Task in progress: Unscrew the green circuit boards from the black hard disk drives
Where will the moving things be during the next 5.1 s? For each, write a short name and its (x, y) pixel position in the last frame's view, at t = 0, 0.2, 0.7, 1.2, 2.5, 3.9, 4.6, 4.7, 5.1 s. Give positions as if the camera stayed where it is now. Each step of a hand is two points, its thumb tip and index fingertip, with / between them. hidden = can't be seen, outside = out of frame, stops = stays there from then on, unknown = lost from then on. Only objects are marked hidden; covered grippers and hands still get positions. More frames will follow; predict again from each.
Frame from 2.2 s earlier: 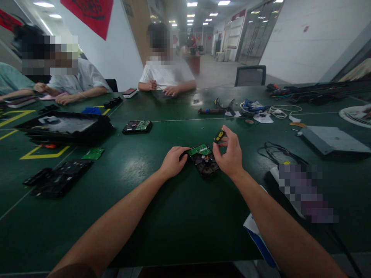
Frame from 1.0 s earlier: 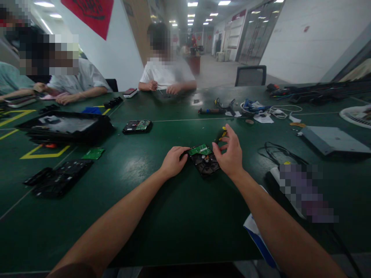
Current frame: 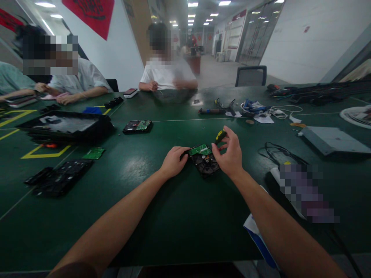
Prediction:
right hand: (215, 145)/(225, 126) (216, 145)/(224, 125) (215, 145)/(223, 125) (216, 144)/(224, 125) (216, 143)/(225, 125) (224, 138)/(218, 130) (232, 131)/(221, 134) (230, 132)/(221, 133) (226, 134)/(223, 136)

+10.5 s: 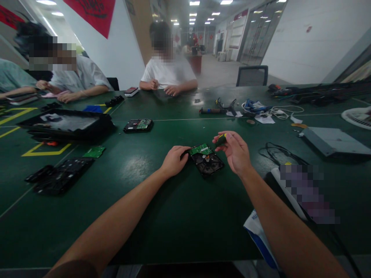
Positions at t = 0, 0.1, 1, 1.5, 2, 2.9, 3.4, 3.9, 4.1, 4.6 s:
right hand: (227, 134)/(220, 133) (224, 135)/(219, 133) (222, 136)/(221, 136) (227, 133)/(221, 133) (230, 133)/(225, 134) (227, 134)/(223, 136) (234, 132)/(222, 133) (229, 134)/(223, 137) (233, 131)/(220, 135) (226, 134)/(220, 138)

